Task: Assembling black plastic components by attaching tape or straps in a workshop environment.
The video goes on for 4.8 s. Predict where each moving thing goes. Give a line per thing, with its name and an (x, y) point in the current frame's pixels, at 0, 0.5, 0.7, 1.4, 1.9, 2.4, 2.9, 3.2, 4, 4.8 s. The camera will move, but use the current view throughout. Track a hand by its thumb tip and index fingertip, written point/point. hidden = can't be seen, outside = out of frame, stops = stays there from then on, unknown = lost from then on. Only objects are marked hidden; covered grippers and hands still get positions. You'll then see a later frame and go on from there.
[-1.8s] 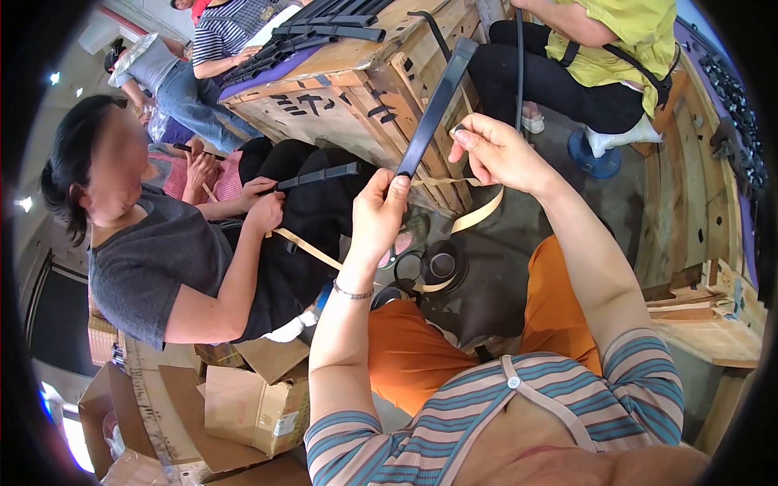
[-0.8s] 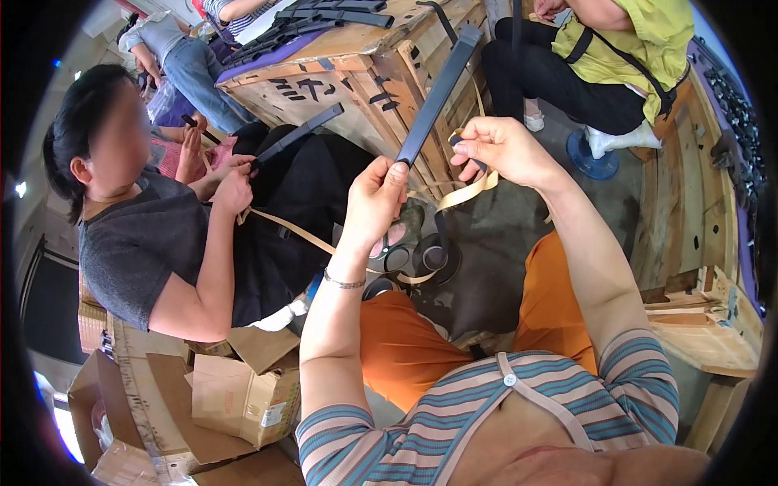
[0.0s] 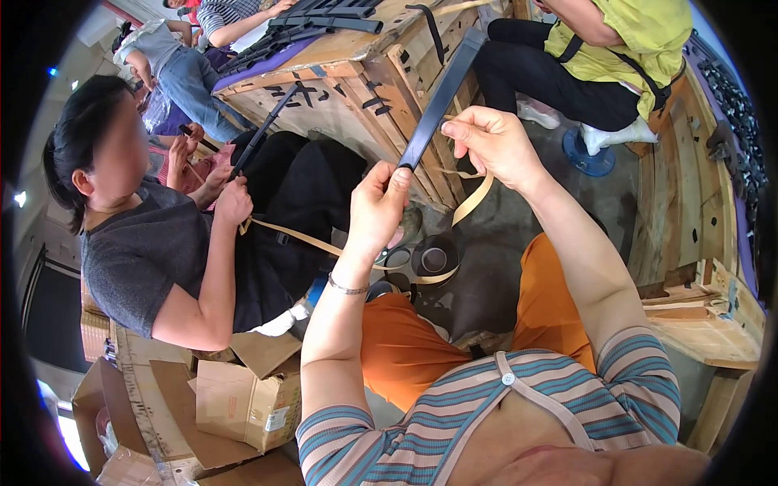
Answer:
long black plastic strip: (406, 166) (409, 168) (411, 165) (417, 178) (414, 198) (401, 193) (408, 193) (410, 192) (396, 192) (402, 198)
black tape with tan backing: (480, 194) (479, 194) (481, 188) (463, 200) (457, 220) (455, 225) (439, 228) (442, 230) (439, 219) (437, 218)
left hand: (407, 169)/(404, 189) (411, 173)/(404, 188) (414, 169)/(404, 181) (428, 176)/(422, 188) (417, 166)/(431, 179) (408, 165)/(416, 188) (415, 168)/(421, 187) (420, 171)/(425, 192) (409, 174)/(407, 189) (403, 171)/(413, 183)
right hand: (447, 124)/(448, 137) (448, 123)/(451, 135) (448, 121)/(450, 132) (440, 137)/(441, 143) (428, 164)/(428, 166) (430, 173)/(431, 176) (430, 186)/(435, 174) (433, 181)/(444, 178) (424, 176)/(428, 181) (422, 174)/(439, 179)

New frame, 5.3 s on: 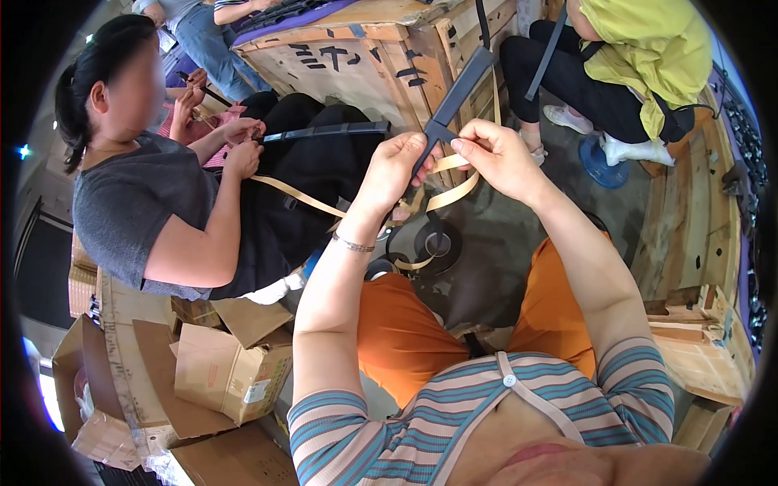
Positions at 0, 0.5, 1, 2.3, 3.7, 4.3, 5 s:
long black plastic strip: (421, 162) (414, 158) (404, 164) (398, 157) (436, 160) (429, 156) (465, 190)
black tape with tan backing: (459, 191) (458, 194) (460, 196) (467, 187) (463, 194) (474, 165) (506, 184)
left hand: (422, 136)/(436, 153) (413, 131)/(428, 149) (404, 127)/(418, 153) (404, 126)/(416, 156) (433, 132)/(448, 166) (401, 108)/(426, 158) (483, 154)/(459, 188)
right hand: (454, 144)/(461, 153) (455, 147)/(471, 155) (454, 152)/(469, 155) (458, 151)/(467, 148) (462, 148)/(463, 155) (480, 115)/(473, 125) (464, 133)/(447, 131)

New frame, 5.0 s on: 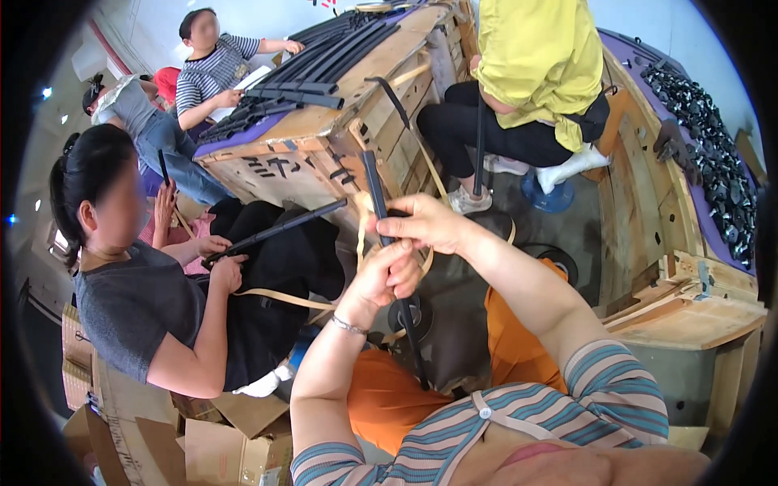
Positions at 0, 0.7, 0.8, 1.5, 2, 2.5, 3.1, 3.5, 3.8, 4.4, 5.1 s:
long black plastic strip: (394, 267) (409, 242) (412, 242) (337, 204) (342, 211) (366, 223) (371, 224) (371, 226) (372, 223) (376, 232) (382, 231)
black tape with tan backing: (425, 253) (437, 254) (436, 248) (425, 288) (404, 288) (425, 259) (419, 264) (419, 265) (419, 261) (411, 261) (411, 257)
left hand: (402, 234)/(390, 267) (421, 265)/(423, 276) (421, 272)/(425, 282) (371, 229)/(384, 233) (372, 237)/(375, 246) (363, 231)/(374, 254) (368, 232)/(376, 257) (371, 232)/(378, 257) (370, 230)/(378, 255) (382, 234)/(377, 250) (385, 234)/(386, 257)
right hand: (379, 223)/(369, 223) (400, 202)/(394, 204) (407, 193)/(399, 195) (384, 240)/(390, 251) (382, 243)/(381, 252) (397, 202)/(402, 216) (383, 223)/(391, 229) (384, 223)/(392, 229) (384, 218)/(393, 226) (387, 216)/(397, 227) (391, 218)/(402, 230)

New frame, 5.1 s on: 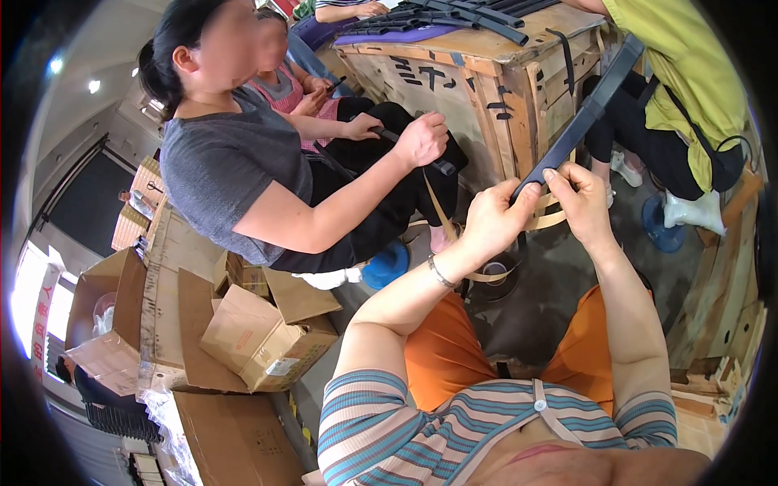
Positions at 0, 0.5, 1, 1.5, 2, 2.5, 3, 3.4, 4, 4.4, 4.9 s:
long black plastic strip: (532, 181) (525, 172) (514, 161) (530, 195) (519, 198) (510, 157) (513, 160) (503, 156) (470, 157) (481, 183) (486, 177)
black tape with tan backing: (550, 220) (543, 229) (528, 222) (538, 243) (534, 237) (535, 225) (543, 231) (538, 230) (531, 234) (522, 232) (523, 223)
left hand: (535, 186)/(523, 208) (519, 182)/(518, 205) (508, 172)/(511, 195) (523, 193)/(514, 225) (526, 208)/(521, 225) (500, 176)/(508, 191) (496, 173)/(509, 196) (506, 189)/(500, 185) (465, 167)/(460, 159) (483, 193)/(477, 184) (495, 190)/(492, 188)
right hand: (547, 174)/(552, 190) (548, 184)/(546, 189) (542, 190)/(538, 183) (539, 203)/(546, 208) (534, 194)/(540, 204) (535, 184)/(536, 193) (539, 183)/(545, 193) (535, 186)/(541, 197) (531, 195)/(522, 204) (522, 194)/(513, 184) (516, 181)/(511, 164)

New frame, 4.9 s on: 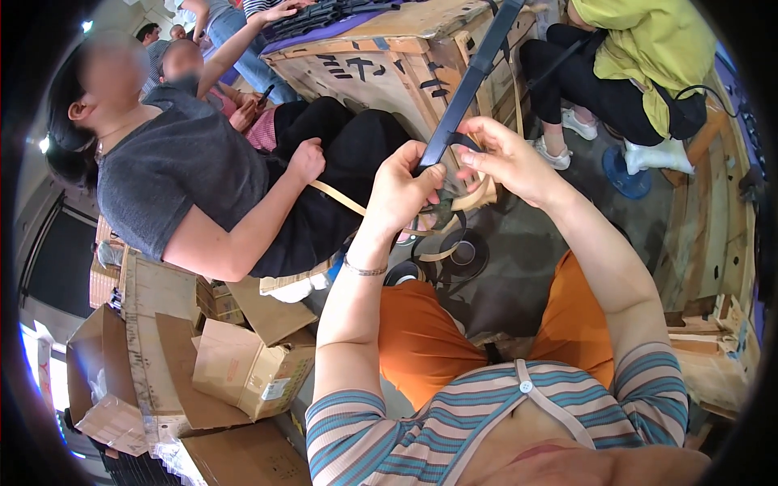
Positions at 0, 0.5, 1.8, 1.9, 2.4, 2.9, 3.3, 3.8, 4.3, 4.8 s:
long black plastic strip: (432, 156) (435, 150) (434, 146) (434, 146) (446, 146) (449, 151) (419, 146) (421, 135) (425, 139) (430, 134)
black tape with tan backing: (479, 196) (488, 209) (481, 210) (481, 210) (484, 206) (486, 208) (494, 205) (503, 211) stops
left hand: (444, 167)/(439, 165) (448, 162)/(441, 160) (449, 160)/(441, 157) (450, 161)/(442, 157) (454, 165)/(445, 158) (460, 161)/(454, 161) (433, 159)/(432, 157) (416, 150)/(428, 157) stops
right hand: (464, 153)/(455, 136) (459, 141)/(462, 144) (453, 141)/(457, 147) (453, 142)/(457, 147) (457, 139)/(461, 146) (461, 142)/(470, 154) (461, 147)/(461, 138) (466, 157)/(469, 152) (463, 158)/(470, 155) (463, 161)/(473, 161)

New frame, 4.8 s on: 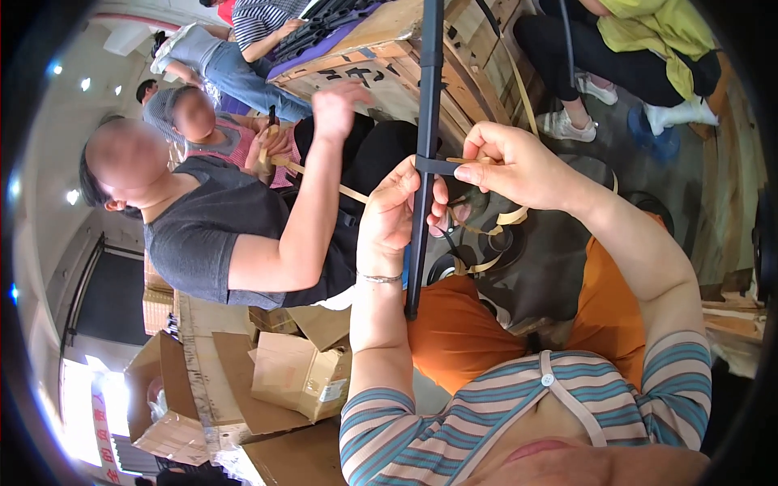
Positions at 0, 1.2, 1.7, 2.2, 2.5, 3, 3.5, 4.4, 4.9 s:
long black plastic strip: (427, 146) (417, 139) (415, 140) (427, 136) (436, 135) (437, 122) (438, 126) (483, 137) (465, 114)
black tape with tan backing: (513, 216) (518, 214) (499, 207) (500, 210) (503, 205) (498, 197) (503, 178) (523, 162) (542, 140)
left hand: (411, 165)/(433, 170) (410, 183)/(437, 138) (409, 193)/(445, 143) (423, 164)/(449, 138) (433, 157)/(449, 138) (442, 147)/(446, 141) (429, 131)/(457, 136) (502, 170)/(503, 161) (450, 155)/(479, 154)
right hand: (461, 169)/(474, 166) (461, 176)/(473, 185) (462, 180)/(480, 178) (463, 174)/(472, 178) (465, 168)/(492, 171) (460, 154)/(464, 159) (468, 132)/(471, 134) (477, 106)/(467, 98) (516, 75)/(502, 63)

